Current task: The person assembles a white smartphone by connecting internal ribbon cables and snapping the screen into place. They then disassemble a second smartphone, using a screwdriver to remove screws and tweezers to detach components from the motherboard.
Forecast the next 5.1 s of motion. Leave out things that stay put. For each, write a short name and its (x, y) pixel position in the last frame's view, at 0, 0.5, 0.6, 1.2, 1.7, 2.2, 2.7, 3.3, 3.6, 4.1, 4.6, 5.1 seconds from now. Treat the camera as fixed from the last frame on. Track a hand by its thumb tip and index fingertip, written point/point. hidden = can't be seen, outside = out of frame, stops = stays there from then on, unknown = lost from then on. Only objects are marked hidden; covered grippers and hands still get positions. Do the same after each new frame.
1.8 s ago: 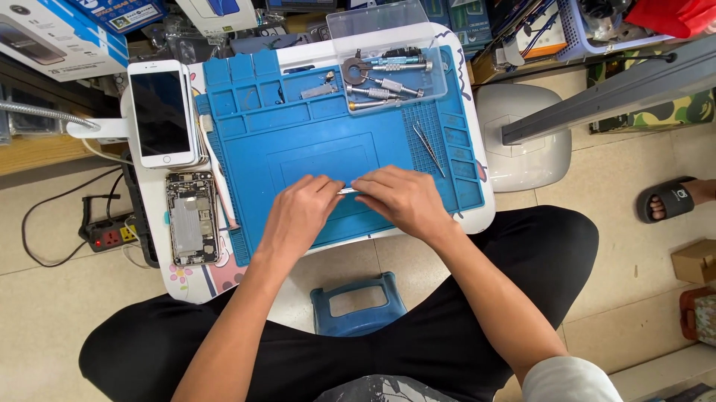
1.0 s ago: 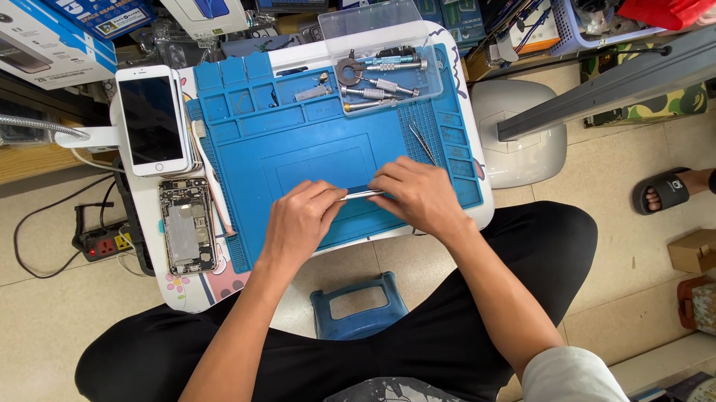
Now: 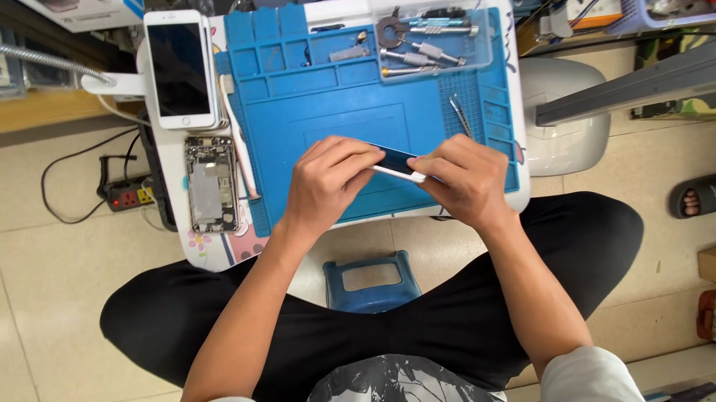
small white smartphone: (389, 163) (383, 163) (376, 166) (377, 171) (386, 175) (382, 173) (382, 176) (384, 169) (392, 165) (375, 169) (351, 150) (390, 178)
left hand: (375, 160)/(382, 157) (375, 164)/(380, 157) (376, 165)/(379, 159) (379, 169)/(385, 163) (382, 173)/(390, 169) (379, 177)/(386, 174) (378, 181)/(380, 182) (374, 170)/(376, 155) (372, 167)/(354, 162) (358, 164)/(336, 156) (339, 137)/(345, 117) (387, 178)/(403, 167)
right hand: (414, 163)/(414, 170) (404, 166)/(402, 165) (397, 173)/(393, 172) (392, 173)/(392, 168) (391, 187)/(393, 188) (384, 183)/(381, 183) (379, 186)/(378, 189) (394, 172)/(394, 172) (440, 162)/(466, 140) (415, 175)/(435, 170) (358, 221)/(354, 200) (401, 175)/(410, 168)

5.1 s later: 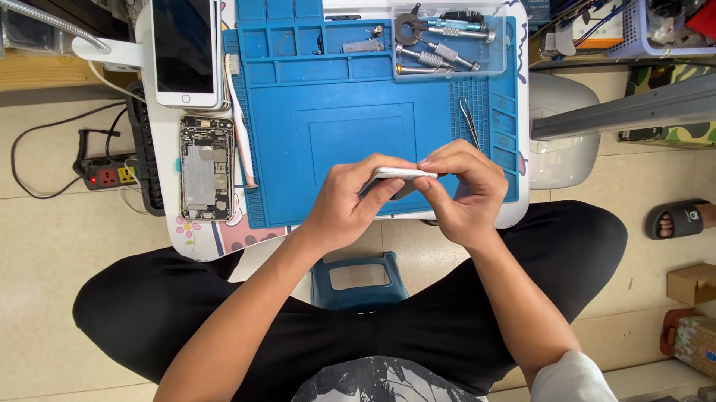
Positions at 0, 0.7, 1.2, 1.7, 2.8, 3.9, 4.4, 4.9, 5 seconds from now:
small white smartphone: (403, 180) (368, 152) (369, 165) (340, 165) (402, 183) (357, 179) (353, 176) (343, 180) (344, 149)
left hand: (401, 179)/(417, 169) (337, 130)/(362, 118) (322, 136)/(351, 98) (292, 136)/(313, 102) (395, 178)/(403, 165) (359, 160)/(352, 170) (363, 155)/(357, 162) (340, 164)/(331, 144) (320, 140)/(312, 110)
right hand: (414, 177)/(422, 171) (389, 169)/(395, 133) (381, 179)/(394, 132) (361, 178)/(358, 158) (395, 182)/(391, 169) (377, 171)/(380, 176) (384, 172)/(388, 179) (373, 180)/(375, 198) (365, 167)/(364, 181)

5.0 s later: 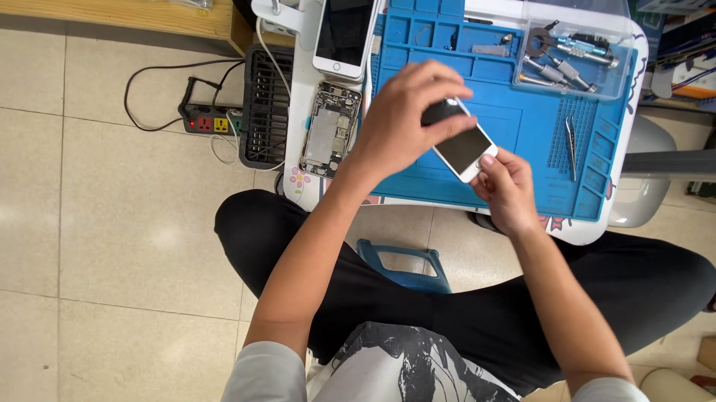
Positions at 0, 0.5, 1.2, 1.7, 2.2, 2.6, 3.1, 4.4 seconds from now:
small white smartphone: (459, 138) (357, 22) stops
opened phone with silver battery bay: (330, 131) (330, 131) (330, 131) (332, 126) (336, 124) (333, 129) (323, 134) (469, 151)
left hand: (473, 123)/(471, 96) (305, 24)/(299, 10) (348, 50)/(320, 20) (354, 144)/(305, 112) (351, 143)/(310, 112) (342, 147)/(308, 107) (319, 125)/(313, 111) (476, 161)/(483, 124)
right hand: (483, 157)/(474, 169) (369, 58)/(359, 73) (437, 132)/(435, 138) (577, 133)/(589, 133) (563, 145)/(572, 144) (557, 148)/(568, 146) (556, 147)/(566, 144) (569, 143)/(574, 140)

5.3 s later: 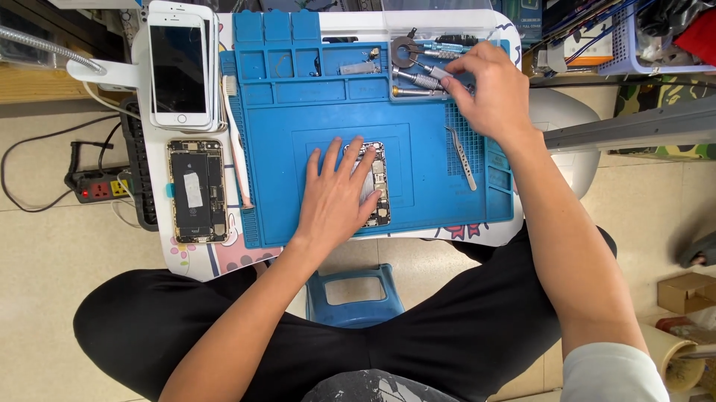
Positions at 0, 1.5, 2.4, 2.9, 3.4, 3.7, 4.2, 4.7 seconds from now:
silver precision screwdriver: (445, 77) (416, 135) (410, 137) (403, 142) (404, 137) (398, 142) (403, 138) (394, 141)
left hand: (381, 190)/(373, 149) (396, 219)/(378, 150) stops
right hand: (446, 79)/(448, 70) (396, 142)/(399, 135) (393, 144)/(397, 136) (388, 146)/(389, 139) (387, 146)/(404, 120) (382, 144)/(396, 129) (390, 130)/(404, 131) (394, 124)/(399, 123)

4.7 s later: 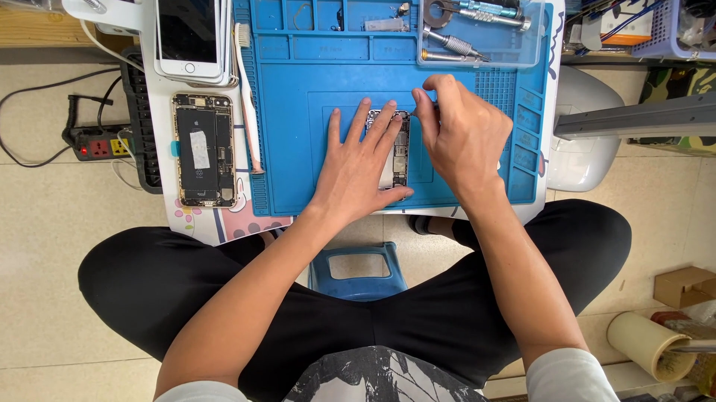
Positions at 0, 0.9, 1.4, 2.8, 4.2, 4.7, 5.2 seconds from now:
silver precision screwdriver: (421, 108) (418, 114) (425, 110) (427, 110) (434, 111) (434, 112) (449, 107)
right hand: (423, 88)/(429, 87) (419, 108)/(415, 103) (429, 92)/(423, 90) (438, 98)/(427, 86) (425, 105)/(425, 90) (422, 108)/(427, 87) (431, 103)/(439, 84)

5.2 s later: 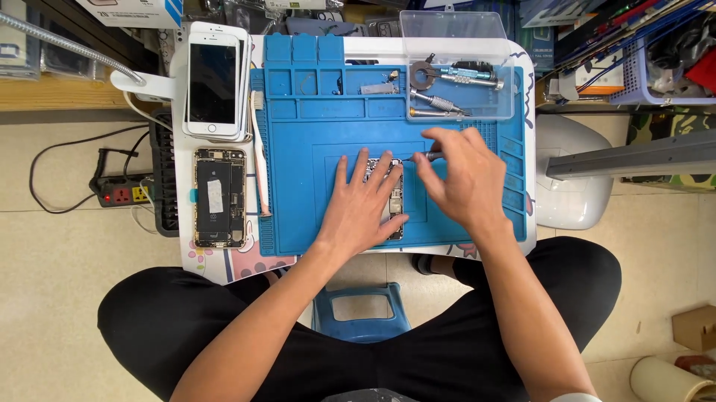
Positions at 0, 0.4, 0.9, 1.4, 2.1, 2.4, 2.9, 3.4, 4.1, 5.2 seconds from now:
metal tweezers: hidden (477, 178) (477, 178) (477, 178) (446, 182) (454, 174) (456, 162) (433, 170) stops
silver precision screwdriver: (434, 155) (478, 109) (463, 95) stops
right hand: (419, 152)/(424, 136) (467, 106)/(478, 101) (459, 100)/(462, 85) (480, 120)/(479, 118) (462, 168)/(444, 157) (440, 174)/(438, 170) (437, 161)/(435, 156) (418, 168)/(416, 165) stops

